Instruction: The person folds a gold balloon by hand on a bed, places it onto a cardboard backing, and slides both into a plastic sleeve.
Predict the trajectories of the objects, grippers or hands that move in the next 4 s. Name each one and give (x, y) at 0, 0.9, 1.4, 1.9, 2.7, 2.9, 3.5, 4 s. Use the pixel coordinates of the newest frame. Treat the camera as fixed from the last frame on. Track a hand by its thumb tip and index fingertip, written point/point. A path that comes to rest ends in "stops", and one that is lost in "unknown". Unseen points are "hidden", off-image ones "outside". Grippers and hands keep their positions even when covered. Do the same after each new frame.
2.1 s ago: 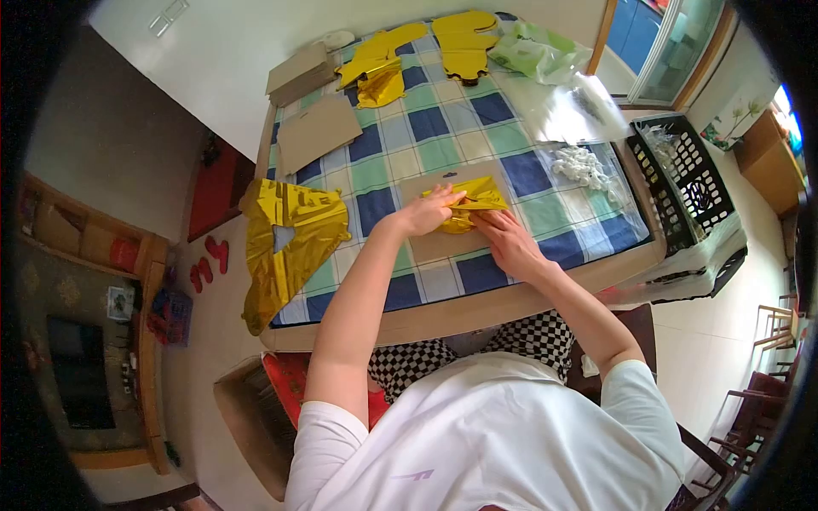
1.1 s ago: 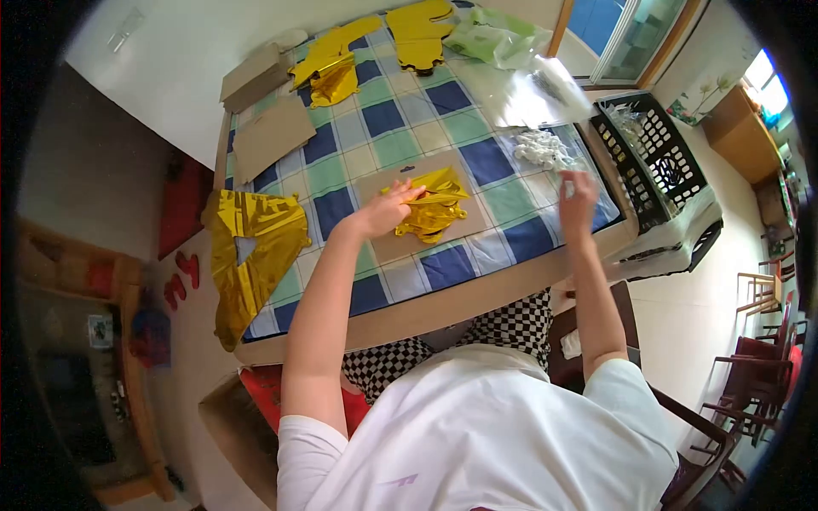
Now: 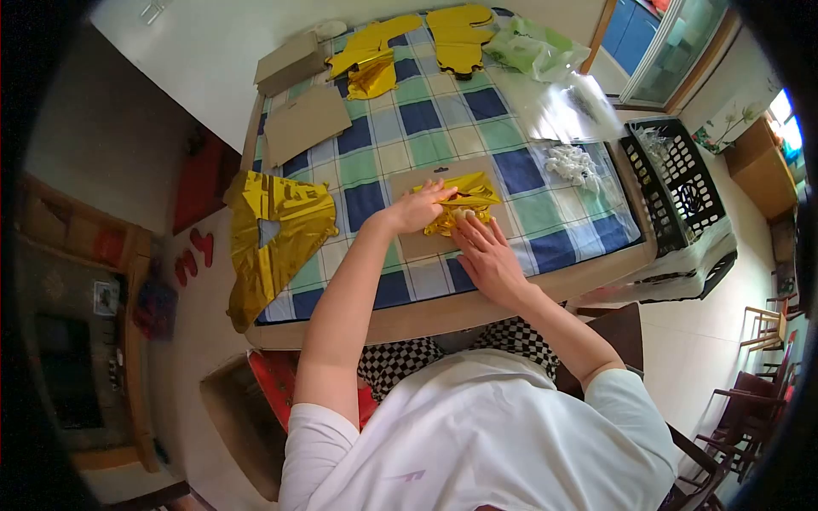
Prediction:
folded gold foil balloon: (463, 201) (463, 194) (464, 203) (464, 208) (446, 213) (464, 212) stops
left hand: (434, 210)/(454, 189) (437, 211)/(455, 190) (450, 211)/(454, 193) (453, 224)/(456, 196) (423, 218)/(409, 190) (432, 193)/(430, 167) (472, 213)/(455, 175) unknown
right hand: (467, 259)/(456, 236) (450, 238)/(449, 212) (447, 245)/(449, 226) (472, 282)/(460, 260) (461, 198)/(461, 171) (461, 198)/(460, 171) (525, 139)/(529, 122) (562, 114)/(570, 114)

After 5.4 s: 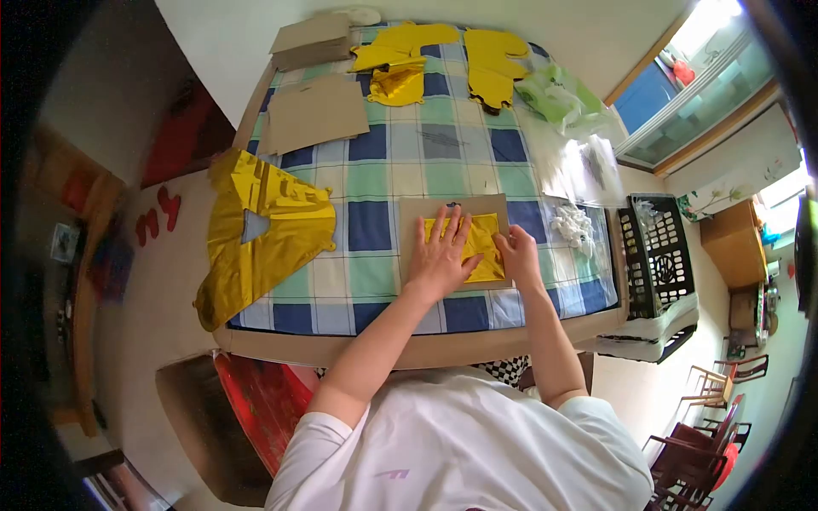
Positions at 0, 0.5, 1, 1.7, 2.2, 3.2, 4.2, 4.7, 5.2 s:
folded gold foil balloon: (473, 248) (502, 255) (480, 267) (527, 264) (518, 264) (466, 273) (463, 261) (455, 244) (450, 245)
cardboard backing card: (458, 243) (496, 248) (474, 263) (520, 259) (512, 258) (457, 269) (456, 255) (448, 249) (447, 252)
clear plastic sleeve: (442, 151) (449, 152) (436, 170) (435, 168) (433, 168) (452, 189) (454, 189) (444, 185) (446, 190)
left hand: (478, 255)/(466, 214) (426, 177)/(432, 167) (443, 217)/(448, 208) (445, 208)/(447, 196) (442, 202)/(446, 194) (471, 227)/(469, 223) (459, 227)/(457, 224) (400, 216)/(401, 199) (415, 252)/(414, 236)
right hand: (496, 234)/(497, 235) (537, 250)/(535, 252) (515, 256)/(519, 248) (560, 259)/(573, 240) (552, 259)/(564, 239) (504, 263)/(509, 245) (501, 247)/(509, 227) (477, 257)/(480, 234) (456, 246)/(454, 217)

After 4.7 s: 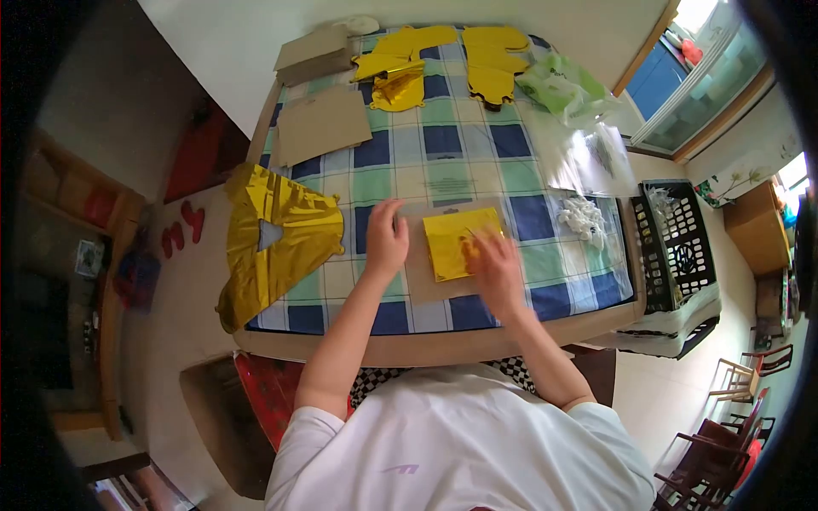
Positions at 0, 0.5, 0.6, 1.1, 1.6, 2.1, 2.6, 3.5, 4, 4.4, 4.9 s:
folded gold foil balloon: (460, 243) (454, 243) (454, 242) (455, 242) (455, 243) (454, 241) (461, 243) (460, 281) (463, 363) (467, 376) (469, 356)
cardboard backing card: (452, 248) (451, 250) (450, 249) (449, 251) (447, 252) (449, 249) (452, 250) (452, 283) (452, 357) (458, 362) (458, 344)
clear plastic sleeve: (447, 185) (449, 189) (448, 189) (448, 189) (448, 189) (448, 189) (448, 189) (450, 237) (449, 319) (457, 354) (460, 343)
left hand: (402, 218)/(403, 202) (419, 252)/(417, 237) (420, 257)/(420, 243) (427, 282)/(429, 268) (421, 275)/(426, 257) (439, 270)/(431, 242) (440, 272)/(431, 245) (410, 257)/(406, 248) (423, 349)/(423, 340) (430, 385)/(431, 378) (427, 372)/(428, 367)
right hand: (480, 255)/(481, 231) (459, 244)/(455, 216) (455, 244)/(451, 217) (442, 251)/(437, 223) (442, 250)/(436, 222) (445, 244)/(436, 223) (476, 207)/(479, 189) (493, 249)/(494, 244) (495, 331)/(496, 323) (501, 366)/(502, 359) (502, 360)/(503, 348)

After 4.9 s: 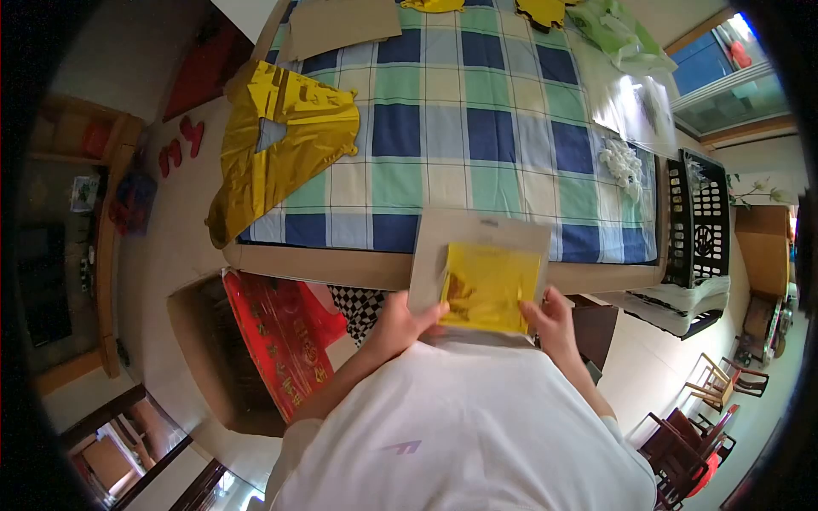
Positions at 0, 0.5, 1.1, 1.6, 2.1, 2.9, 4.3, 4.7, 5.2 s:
folded gold foil balloon: (489, 289) (498, 158) (503, 156) (475, 152) (495, 158) (498, 168) (495, 165) (488, 159) (488, 159)
cardboard backing card: (479, 273) (483, 148) (491, 153) (463, 150) (483, 154) (487, 157) (483, 152) stops
clear plastic sleeve: (481, 272) (485, 149) (493, 154) (467, 150) (486, 155) (491, 158) (487, 153) stops
left hand: (442, 302)/(443, 296) (453, 191)/(459, 195) (471, 236)/(461, 233) (495, 252)/(492, 221) (508, 264)/(509, 230) (480, 224)/(484, 203) (474, 227)/(485, 207) (501, 243)/(512, 223) (509, 250)/(516, 225)
right hand: (524, 299)/(526, 286) (534, 166)/(532, 163) (539, 201)/(558, 160) (508, 198)/(514, 188) (502, 201)/(499, 191) (644, 220)/(647, 222) (564, 222)/(568, 218) (552, 212)/(556, 201) (540, 200)/(548, 196)

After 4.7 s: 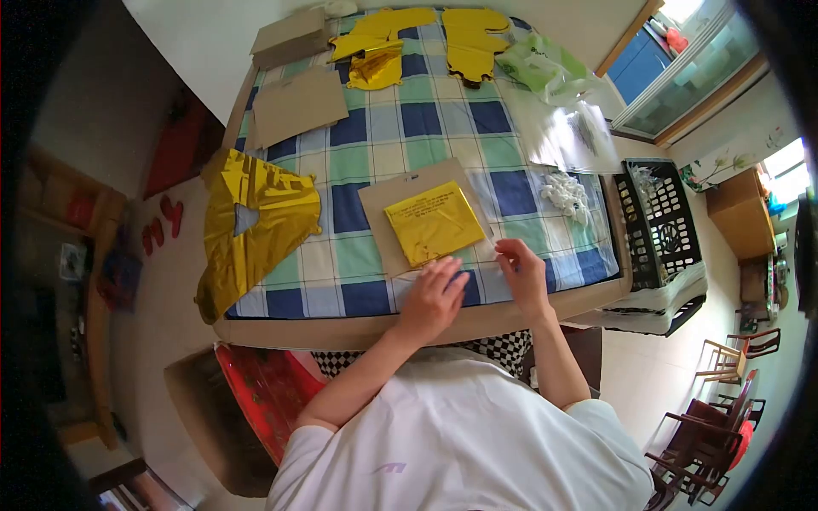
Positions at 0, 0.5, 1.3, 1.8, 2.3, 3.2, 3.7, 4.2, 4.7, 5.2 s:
left hand: (457, 293)/(463, 273) (466, 298)/(468, 274) (454, 258)/(451, 224) (448, 249)/(447, 223) (445, 244)/(446, 224) (446, 249)/(446, 228) (452, 254)/(447, 228) (483, 271)/(484, 266) (483, 268)/(480, 267) (434, 265)/(431, 267)
right hand: (500, 255)/(502, 245) (486, 248)/(492, 243) (477, 270)/(476, 255) (477, 260)/(483, 261) (484, 277)/(490, 278) (476, 251)/(484, 249) (491, 254)/(492, 248) (490, 246)/(491, 250) (486, 249)/(487, 253) (495, 245)/(493, 248)

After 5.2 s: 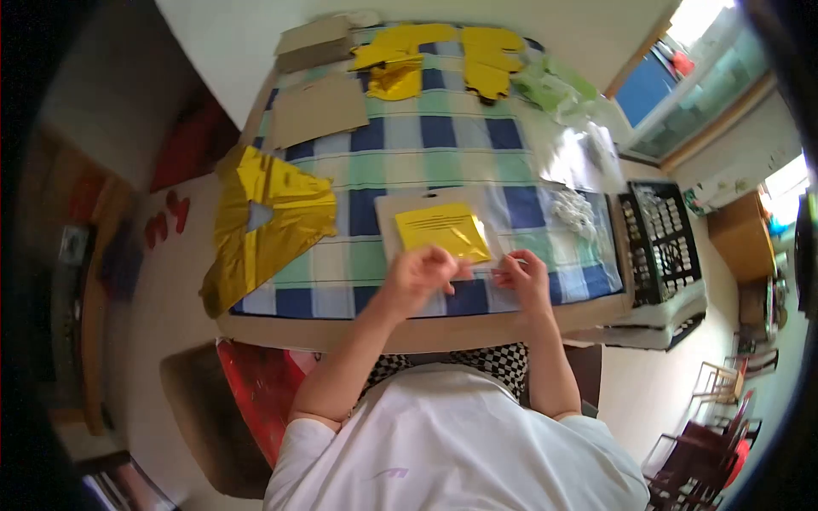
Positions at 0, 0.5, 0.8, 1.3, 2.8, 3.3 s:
folded gold foil balloon: (442, 234) (445, 228) (445, 228) (448, 239) (448, 228) (439, 260)
cardboard backing card: (435, 230) (439, 223) (439, 223) (445, 232) (450, 217) (446, 249)
clear plastic sleeve: (438, 230) (442, 222) (442, 222) (447, 231) (452, 217) (449, 250)
thin adhesive liner strip: (468, 264) (113, 185) hidden hidden hidden hidden
left hand: (450, 269)/(447, 270) (140, 228)/(143, 223) (190, 243)/(188, 240) (409, 295)/(409, 275) (361, 264)/(362, 249) (406, 261)/(419, 232)
right hand: (506, 256)/(503, 259) (504, 256)/(503, 262) (506, 259)/(505, 250) (501, 275)/(501, 270) (507, 254)/(510, 251) (480, 285)/(482, 279)

